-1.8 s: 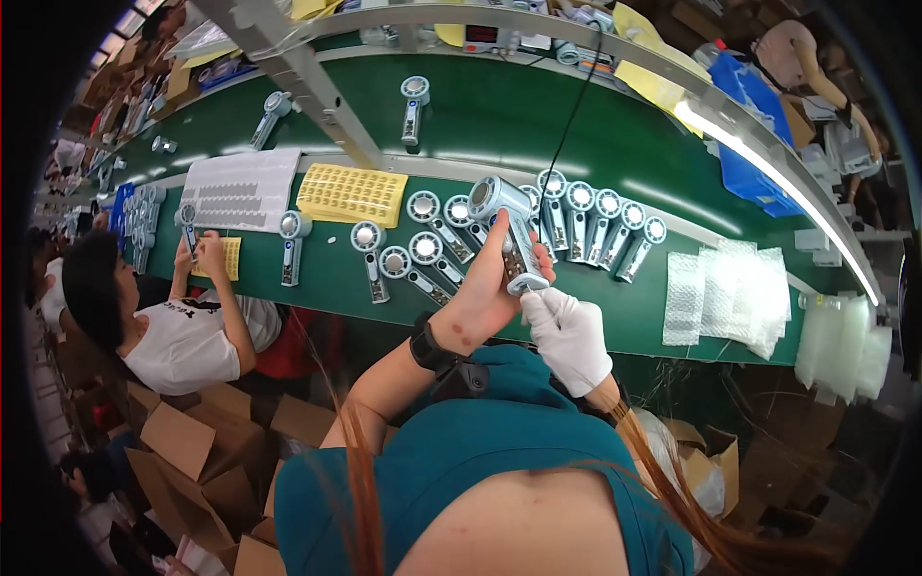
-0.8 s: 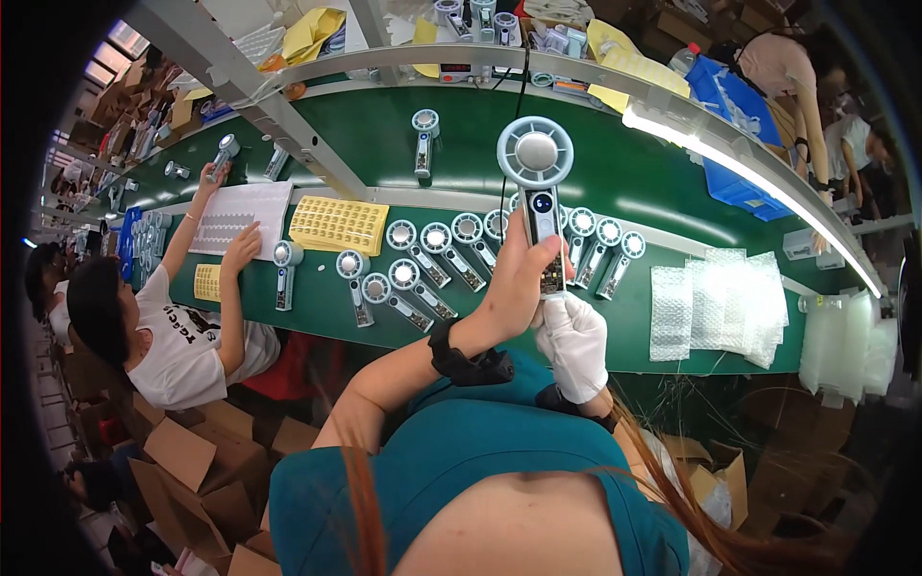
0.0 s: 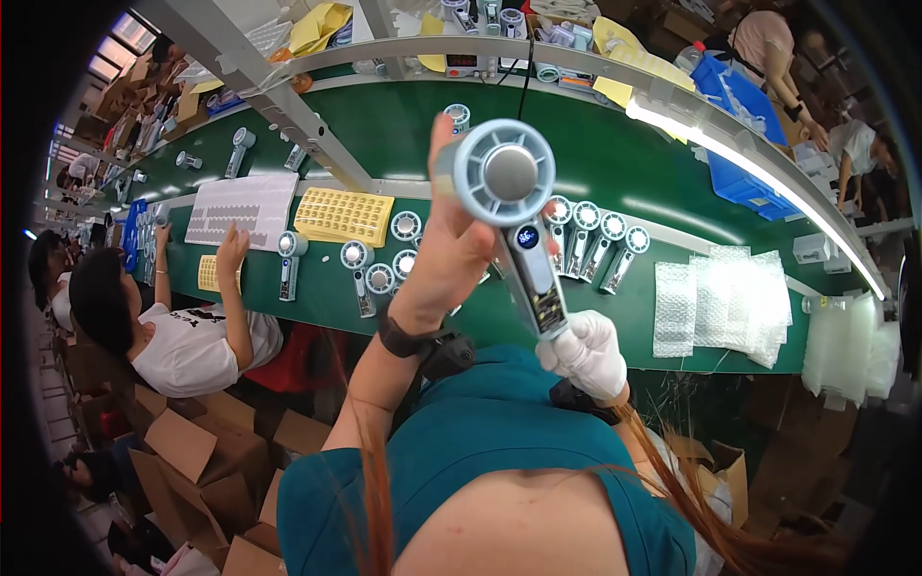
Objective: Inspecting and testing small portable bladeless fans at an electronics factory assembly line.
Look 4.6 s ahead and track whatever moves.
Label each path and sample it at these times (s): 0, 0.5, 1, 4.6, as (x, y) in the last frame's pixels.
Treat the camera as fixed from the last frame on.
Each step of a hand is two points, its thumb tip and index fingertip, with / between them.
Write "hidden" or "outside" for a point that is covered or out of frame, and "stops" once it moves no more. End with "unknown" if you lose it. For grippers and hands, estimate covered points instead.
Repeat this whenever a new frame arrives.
light blue handheld fan: (526, 235) (141, 455) (420, 301) (198, 501)
black and white charging cable: hidden (550, 290) (538, 293) (558, 265)
left hand: (500, 222)/(490, 145) (93, 470)/(73, 438) (379, 254)/(421, 253) (71, 415)/(96, 449)
right hand: (559, 330)/(553, 355) (582, 340)/(574, 357) (583, 324)/(577, 350) (551, 317)/(552, 337)

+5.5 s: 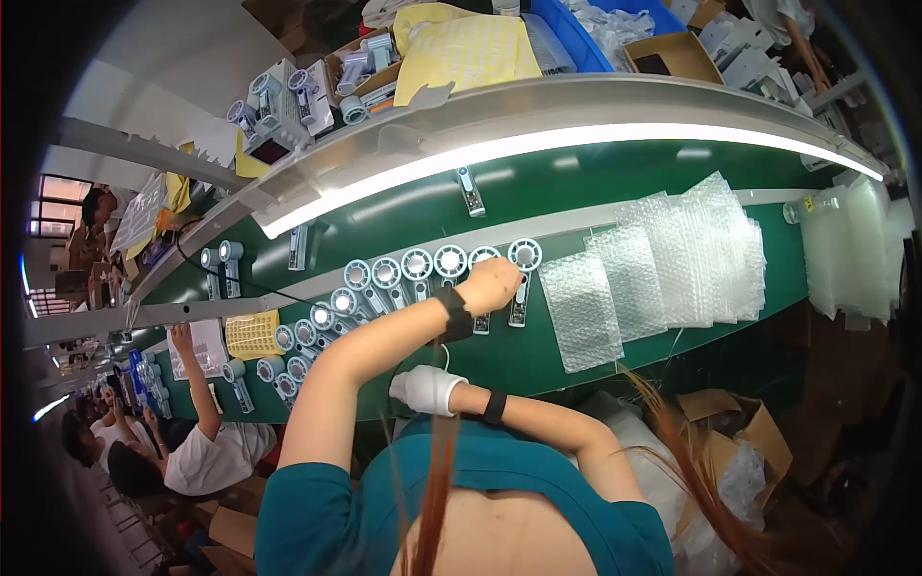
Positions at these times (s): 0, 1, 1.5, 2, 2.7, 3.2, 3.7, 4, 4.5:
light blue handheld fan: (470, 187) (408, 274) (365, 306) (179, 488) (241, 523) (327, 434) (272, 441) outside outside
black and white charging cable: (444, 350) hidden hidden (353, 417) (374, 387) (365, 395) (355, 405) (369, 392) (378, 377)
left hand: (528, 272)/(505, 271) (401, 270)/(413, 286) (317, 358)/(365, 324) (181, 528)/(150, 473) (213, 530)/(213, 483) (279, 464)/(255, 380) (241, 465)/(251, 402) outside outside
right hand: (403, 397)/(399, 394) (424, 344)/(432, 361) (406, 395)/(416, 417) (409, 459)/(431, 474) (434, 405)/(447, 426) (334, 484)/(336, 433) (384, 409)/(377, 421) (439, 369)/(416, 409) (456, 367)/(445, 404)

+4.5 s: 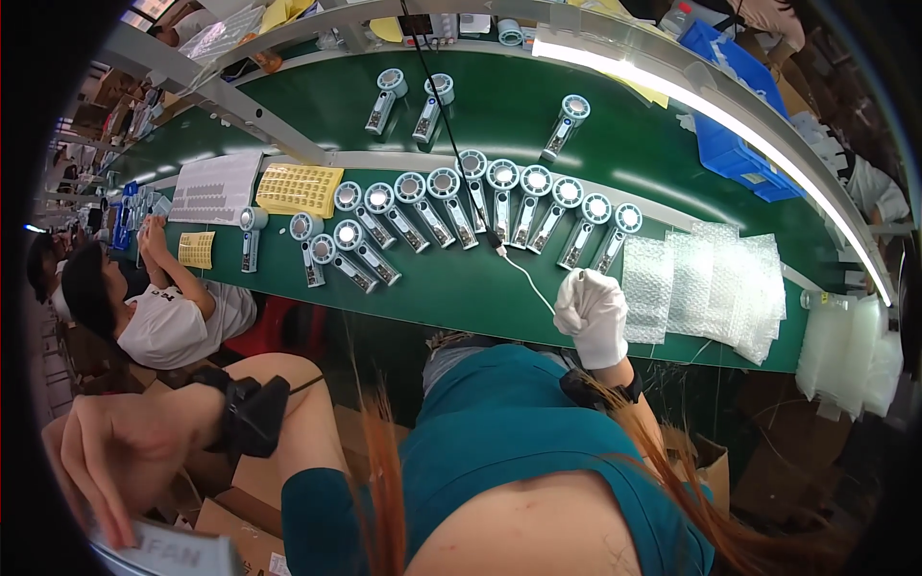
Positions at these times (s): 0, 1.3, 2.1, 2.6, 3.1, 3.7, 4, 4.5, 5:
light blue handheld fan: (144, 552) (464, 294) stops
light blue handheld fan: (566, 125) (566, 125) (691, 192) (661, 190) (556, 180) (526, 191) (547, 189) (563, 267) (104, 461)
black and white charging cable: (501, 251) (558, 239) (543, 258) (542, 311) (539, 273) (547, 291) (543, 287) (537, 280) (531, 274)
left hand: (110, 538)/(103, 524) (581, 210)/(560, 198) (625, 204)/(633, 209) (591, 235)/(606, 196) (511, 193)/(558, 193) (501, 212)/(507, 181) (530, 223)/(512, 180) (500, 279)/(457, 122) (145, 425)/(117, 306)
right hand: (593, 268)/(567, 300) (619, 283)/(605, 289) (565, 279)/(560, 289) (545, 282)/(540, 291) (555, 304)/(546, 312) (554, 299)/(550, 313) (564, 289)/(554, 300) (572, 324)/(557, 330) (570, 336)/(563, 345)

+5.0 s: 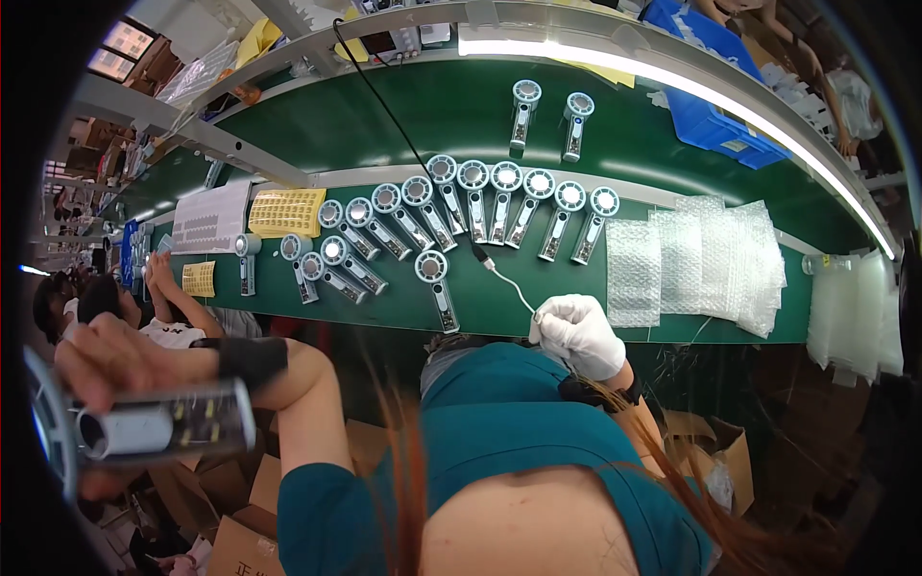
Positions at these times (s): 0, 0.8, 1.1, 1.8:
light blue handheld fan: (108, 429) (484, 289) (484, 281) (484, 281)
light blue handheld fan: (523, 112) (523, 112) (523, 112) (634, 127)
black and white charging cable: (490, 264) (515, 238) (520, 235) (569, 224)
left hand: (144, 405)/(121, 308) (491, 282)/(488, 304) (493, 255)/(476, 282) (615, 145)/(610, 157)
right hand: (535, 320)/(531, 330) (583, 273)/(571, 294) (588, 264)/(577, 284) (600, 246)/(591, 252)

